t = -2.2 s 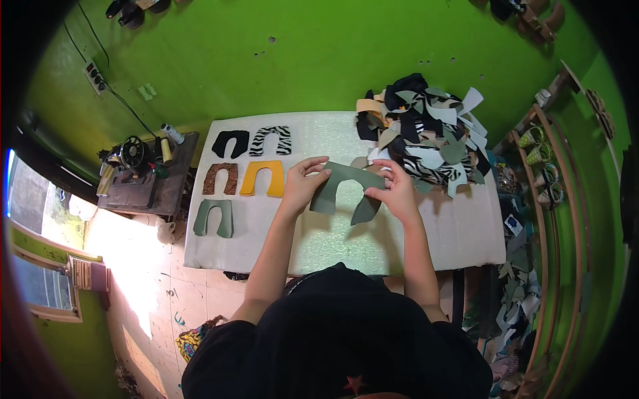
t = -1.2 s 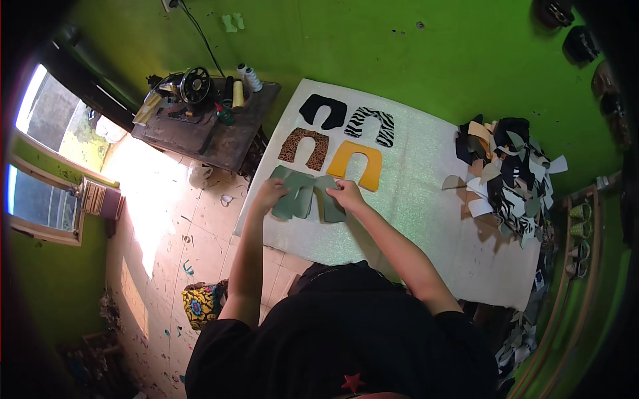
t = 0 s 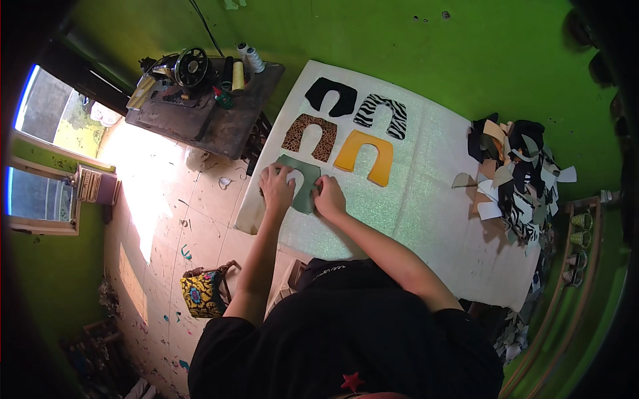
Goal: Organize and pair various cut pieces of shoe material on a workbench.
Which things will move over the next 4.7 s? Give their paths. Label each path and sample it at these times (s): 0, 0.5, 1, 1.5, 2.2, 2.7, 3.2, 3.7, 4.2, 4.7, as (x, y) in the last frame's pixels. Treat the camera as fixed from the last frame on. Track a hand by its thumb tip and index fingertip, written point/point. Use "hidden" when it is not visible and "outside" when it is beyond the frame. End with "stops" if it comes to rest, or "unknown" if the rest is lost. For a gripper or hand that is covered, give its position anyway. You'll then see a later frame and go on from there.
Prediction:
green half-moon piece: (540, 213) (540, 213) (540, 213) (540, 213) (529, 208) (533, 223) (509, 225) (490, 216) (480, 207) (473, 204)
left hand: (292, 181)/(290, 169) (321, 191)/(325, 185) (424, 225)/(428, 222) (488, 223)/(491, 219) (505, 228)/(514, 221) (531, 223)/(533, 212) (514, 213)/(510, 207) (491, 207)/(487, 202) (483, 198)/(479, 191) (476, 188)/(473, 179)
right hand: (316, 192)/(320, 184) (359, 212)/(358, 205) (460, 219)/(460, 214) (524, 230)/(524, 227) (533, 211)/(538, 212) (536, 218)/(539, 217) (525, 223)/(518, 217) (502, 207)/(499, 206) (492, 203)/(491, 198) (484, 204)/(485, 195)

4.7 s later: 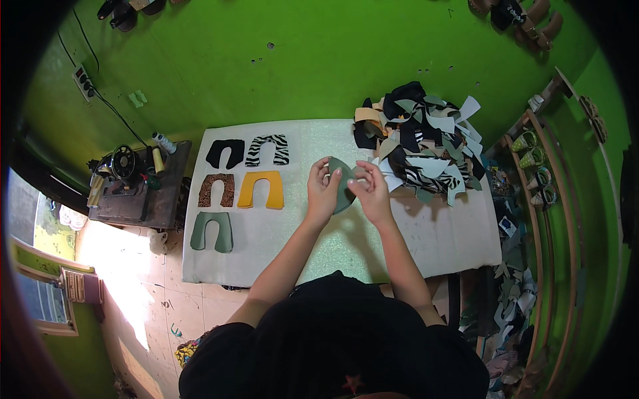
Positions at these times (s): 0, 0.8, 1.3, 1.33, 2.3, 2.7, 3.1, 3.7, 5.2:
green half-moon piece: (340, 185) (334, 175) (326, 148) (327, 148) (310, 139) stops
green half-moon piece: (360, 171) (360, 171) (360, 171) (360, 171) (360, 171) (359, 171) (357, 163) (334, 158) (358, 175)
left hand: (340, 170)/(336, 164) (318, 184)/(318, 181) (313, 158)/(312, 157) (314, 157)/(312, 156) (334, 179)/(333, 171) (356, 189)/(357, 175) (352, 182)/(354, 177) (335, 164)/(336, 164) (356, 175)/(351, 164)
right hand: (353, 180)/(353, 171) (347, 181)/(349, 180) (337, 151)/(338, 153) (337, 151)/(338, 153) (340, 188)/(340, 185) (359, 197)/(360, 194) (351, 172)/(353, 167) (360, 143)/(367, 138) (404, 122)/(408, 116)

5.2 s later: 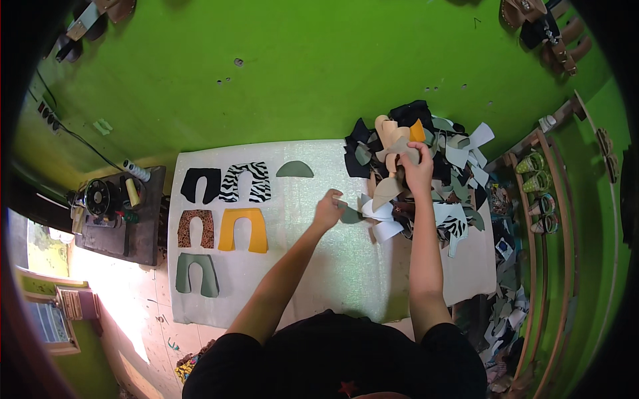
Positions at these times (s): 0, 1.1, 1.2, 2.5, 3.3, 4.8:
green half-moon piece: (348, 212) (336, 169) (333, 169) (305, 216) (304, 215) (295, 169)
green half-moon piece: (362, 154) (350, 148) (346, 148) (301, 202) (306, 211) (295, 169)
green half-moon piece: (403, 150) (385, 163) (383, 162) (317, 199) (310, 204) (295, 169)
left hand: (346, 207)/(341, 193) (341, 148)/(335, 149) (338, 149)/(333, 151) (296, 196)/(303, 196) (312, 218)/(313, 205) (289, 179)/(283, 169)
right hand: (404, 154)/(410, 146) (388, 172)/(394, 164) (387, 172)/(393, 164) (312, 204)/(317, 195) (309, 203)/(315, 192) (307, 179)/(312, 169)

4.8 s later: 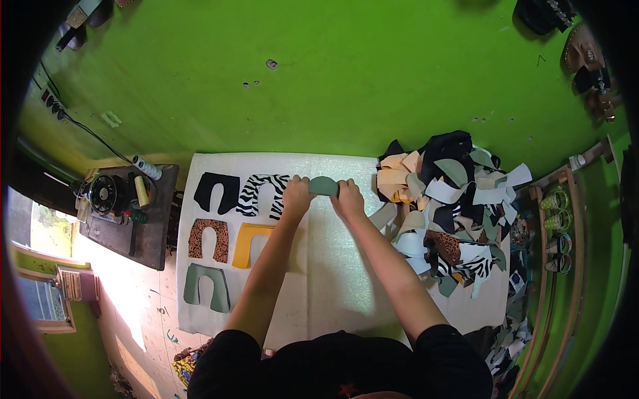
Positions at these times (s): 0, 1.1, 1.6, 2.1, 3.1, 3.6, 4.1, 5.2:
green half-moon piece: (452, 171) (452, 171) (452, 171) (443, 164) (440, 211) (430, 251) (427, 265) (390, 286)
green half-moon piece: (482, 158) (482, 158) (482, 158) (479, 158) (485, 190) (428, 255) (430, 261) (397, 278)
left hand: (314, 194)/(308, 183) (417, 262)/(421, 234) (463, 227)/(463, 203) (432, 174)/(442, 153) (432, 205)/(440, 190) (416, 255)/(424, 244) (418, 263)/(419, 242) (380, 278)/(374, 273)
right hand: (333, 197)/(339, 186) (421, 271)/(421, 267) (491, 257)/(493, 254) (489, 163)/(490, 160) (491, 214)/(493, 210) (432, 279)/(435, 274) (444, 282)/(451, 269) (409, 290)/(411, 281)

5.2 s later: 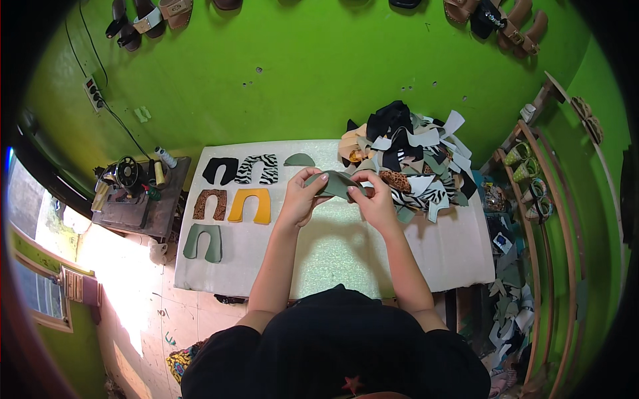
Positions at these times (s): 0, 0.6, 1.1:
green half-moon piece: (334, 185) (308, 196) (292, 205)
green half-moon piece: (343, 186) (313, 191) (295, 203)
left hand: (324, 174)/(321, 174) (287, 176)/(303, 187) (281, 186)/(292, 194)
right hand: (351, 188)/(352, 182) (331, 185)/(333, 185) (311, 198)/(312, 198)

